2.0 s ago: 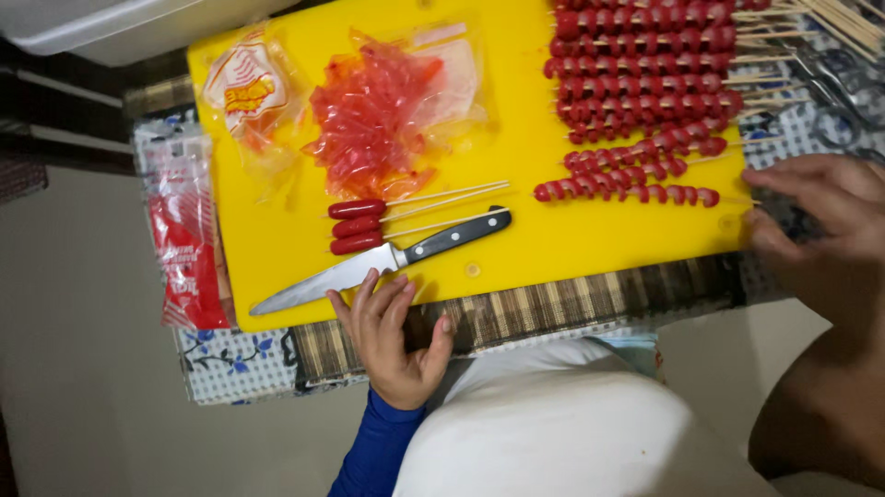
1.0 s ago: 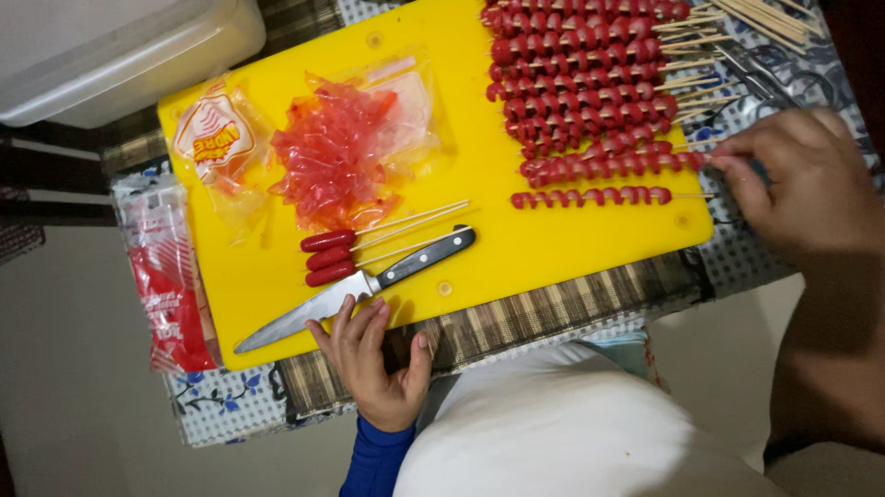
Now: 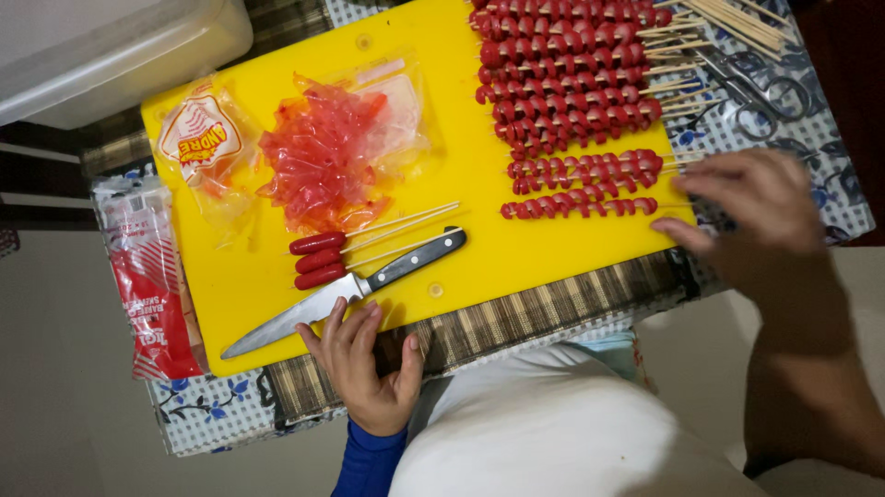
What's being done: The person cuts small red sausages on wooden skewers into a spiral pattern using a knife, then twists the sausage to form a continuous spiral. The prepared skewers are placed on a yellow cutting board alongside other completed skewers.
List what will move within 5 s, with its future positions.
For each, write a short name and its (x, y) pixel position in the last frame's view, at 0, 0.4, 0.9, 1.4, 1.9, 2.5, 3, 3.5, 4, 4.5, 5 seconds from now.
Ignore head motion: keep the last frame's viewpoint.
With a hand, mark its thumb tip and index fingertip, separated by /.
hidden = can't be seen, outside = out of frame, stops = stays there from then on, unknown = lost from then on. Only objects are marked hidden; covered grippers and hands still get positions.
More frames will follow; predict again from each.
black-handled kitchen knife: (350, 287) (350, 287) (350, 287) (350, 287) (337, 292) (549, 213) (550, 219) (453, 300) (409, 310) (411, 303) (396, 306)
small red sausage on a skewer: (321, 276) (321, 276) (321, 276) (321, 276) (321, 276) (341, 271) (343, 288) (385, 334) (390, 339) (361, 341) (367, 342)
spiral-cut sausage skewer: (581, 195) (581, 195) (581, 166) (592, 155) stops
spiral-cut sausage skewer: (584, 208) (583, 201) (582, 179) (592, 169) stops
spiral-cut sausage skewer: (584, 164) (587, 142) stops
left hand: (409, 337)/(379, 312) (410, 334)/(380, 307) (409, 329)/(380, 304) (414, 341)/(382, 318) (369, 377)/(352, 369) (382, 274)/(380, 248) (336, 329)/(323, 321) (355, 398)/(344, 396) (364, 403)/(355, 402) (322, 393)/(314, 379) (342, 402)/(342, 382)
right hand: (667, 234)/(689, 190) (653, 217)/(675, 191) (677, 172)/(682, 162) (484, 282)/(467, 258) (405, 300)/(380, 274) (595, 275)/(583, 250) (599, 277)/(584, 244) (497, 335)/(466, 296) (466, 345)/(419, 312) (476, 350)/(419, 302) (479, 339)/(406, 310)

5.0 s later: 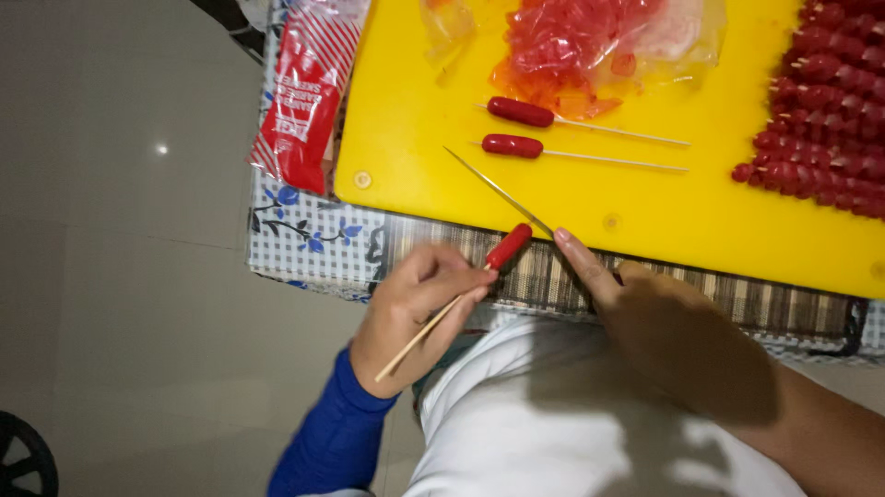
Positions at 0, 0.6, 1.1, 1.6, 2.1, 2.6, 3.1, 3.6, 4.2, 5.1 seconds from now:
black-handled kitchen knife: (542, 226) (556, 235) (642, 197) (724, 235) (761, 235) (761, 239) (764, 243) (769, 243) stops
small red sausage on a skewer: (507, 247) (513, 256) (482, 218) (617, 141) (703, 132) (707, 135) (698, 141) (703, 140) (708, 140) (716, 154)
left hand: (474, 294)/(487, 274) (478, 300)/(493, 282) (473, 265)/(475, 225) (600, 178)/(611, 151) (682, 168)/(692, 118) (701, 158)/(716, 113) (693, 159)/(704, 125) (700, 157)/(712, 124) (708, 155)/(716, 124) (715, 176)/(726, 141)
right hand: (628, 299)/(565, 234) (613, 305)/(576, 243) (681, 267)/(667, 219) (759, 290)/(749, 250) (776, 291)/(780, 265) (781, 292)/(782, 263) (780, 298)/(786, 271) (785, 302)/(790, 271) stops

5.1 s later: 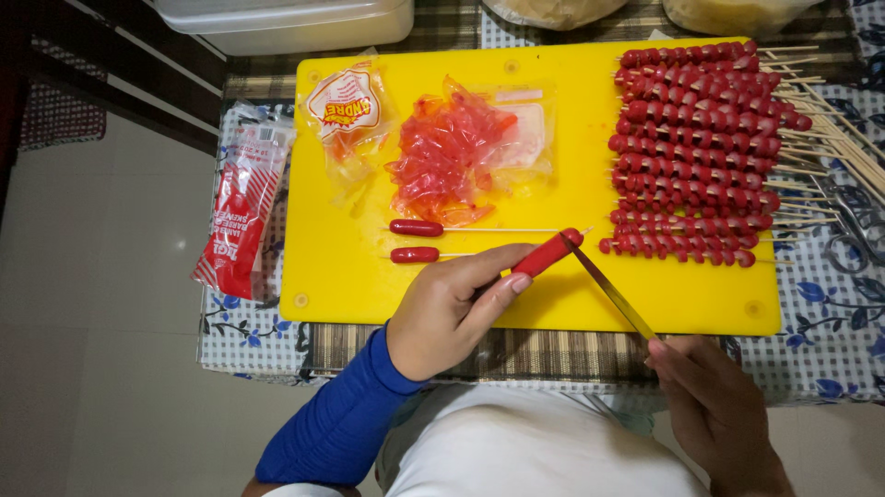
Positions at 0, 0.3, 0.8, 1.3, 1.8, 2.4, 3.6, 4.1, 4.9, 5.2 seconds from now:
black-handled kitchen knife: (635, 319) (627, 314) (623, 314) (622, 316) (620, 320) (626, 323) (614, 318) stops
small red sausage on a skewer: (548, 254) (549, 259) (546, 261) (547, 270) (551, 280) (552, 278) (544, 281) (549, 289) (557, 291) (556, 284)
left hand: (522, 283)/(533, 251) (524, 288)/(531, 252) (517, 277)/(522, 262) (526, 295)/(522, 262) (532, 302)/(530, 270) (523, 288)/(520, 272) (521, 294)/(521, 269) (526, 302)/(525, 268) (534, 312)/(532, 289) (530, 305)/(526, 277)
right hand: (661, 369)/(652, 341) (657, 370)/(647, 340) (651, 368)/(644, 345) (650, 370)/(643, 343) (649, 373)/(643, 348) (658, 374)/(653, 353) (646, 368)/(636, 347) (640, 368)/(633, 349) stops

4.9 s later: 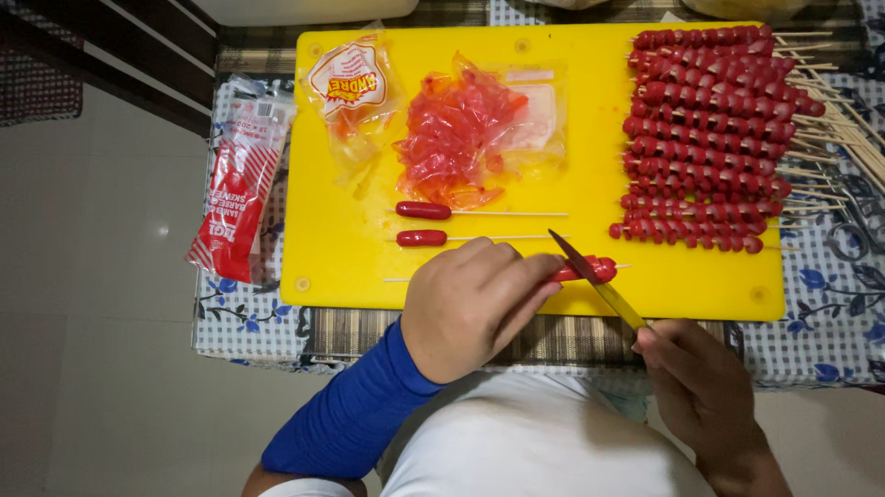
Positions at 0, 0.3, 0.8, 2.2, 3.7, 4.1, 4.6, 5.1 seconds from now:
small red sausage on a skewer: (577, 269) (575, 263) (575, 268) (588, 269) (588, 268) (589, 261) (605, 274) (604, 268)
left hand: (551, 290)/(551, 267) (547, 284)/(545, 255) (547, 290)/(544, 258) (557, 288)/(556, 251) (570, 295)/(554, 250) (562, 280)/(555, 240) (576, 295)/(574, 248) (569, 283)/(570, 248)
right hand: (645, 354)/(639, 331) (642, 351)/(638, 328) (641, 354)/(638, 331) (644, 355)/(639, 332) (646, 356)/(641, 336) (652, 363)/(649, 341) (651, 360)/(647, 342) (651, 367)/(650, 348)

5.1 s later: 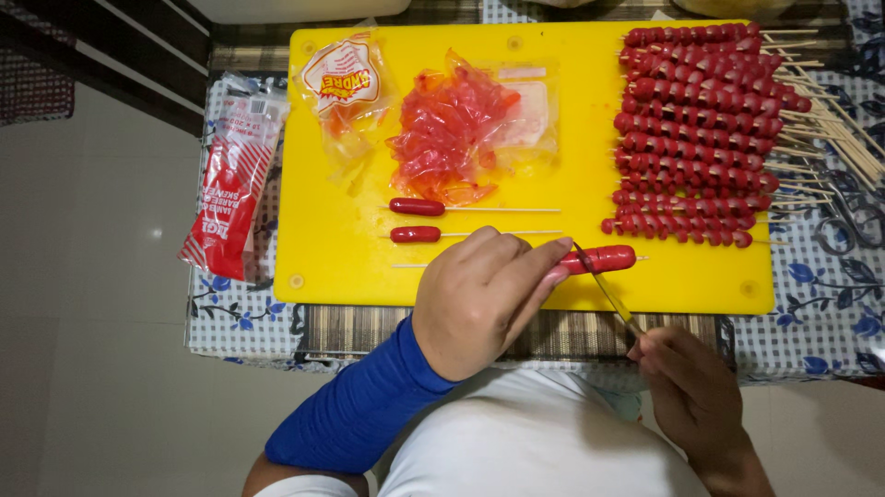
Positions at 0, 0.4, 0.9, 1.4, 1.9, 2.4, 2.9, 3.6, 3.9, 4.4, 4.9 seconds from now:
small red sausage on a skewer: (593, 260) (597, 271) (603, 267) (590, 258) (612, 280) (601, 270) (603, 271) (614, 278) (608, 264) (614, 272) (623, 280)
left hand: (559, 275)/(560, 241) (569, 289)/(564, 242) (564, 286)/(563, 258) (560, 282)/(557, 232) (579, 303)/(578, 277) (571, 299)/(553, 260) (568, 291)/(555, 268) (574, 307)/(577, 276) (570, 294)/(564, 240) (570, 293)/(569, 248) (581, 301)/(579, 269)

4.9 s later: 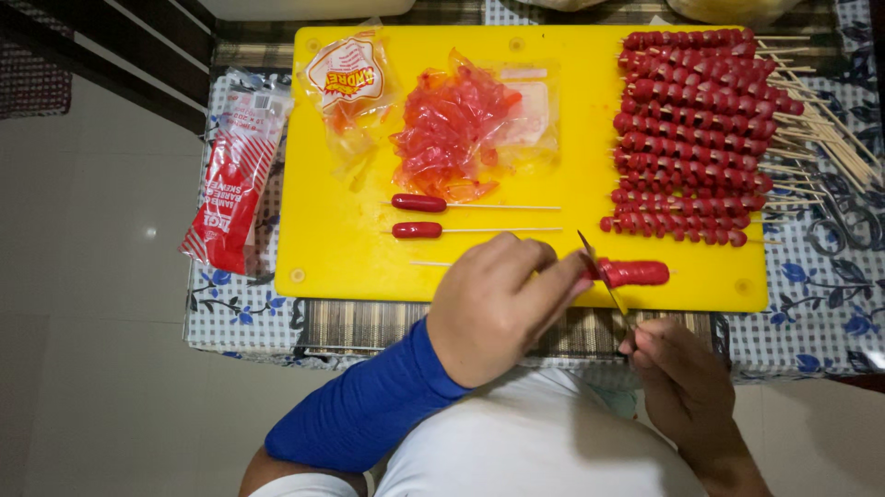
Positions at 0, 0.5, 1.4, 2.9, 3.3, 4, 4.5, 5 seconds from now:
small red sausage on a skewer: (622, 273) (616, 256) (624, 254) (642, 270) (629, 250) (627, 237) (642, 263) (642, 260)
left hand: (581, 294)/(580, 263) (574, 275)/(572, 237) (543, 290)/(586, 247) (563, 304)/(604, 269) (537, 285)/(580, 245) (539, 275)/(577, 236) (553, 306)/(592, 270) (555, 294)/(589, 247)

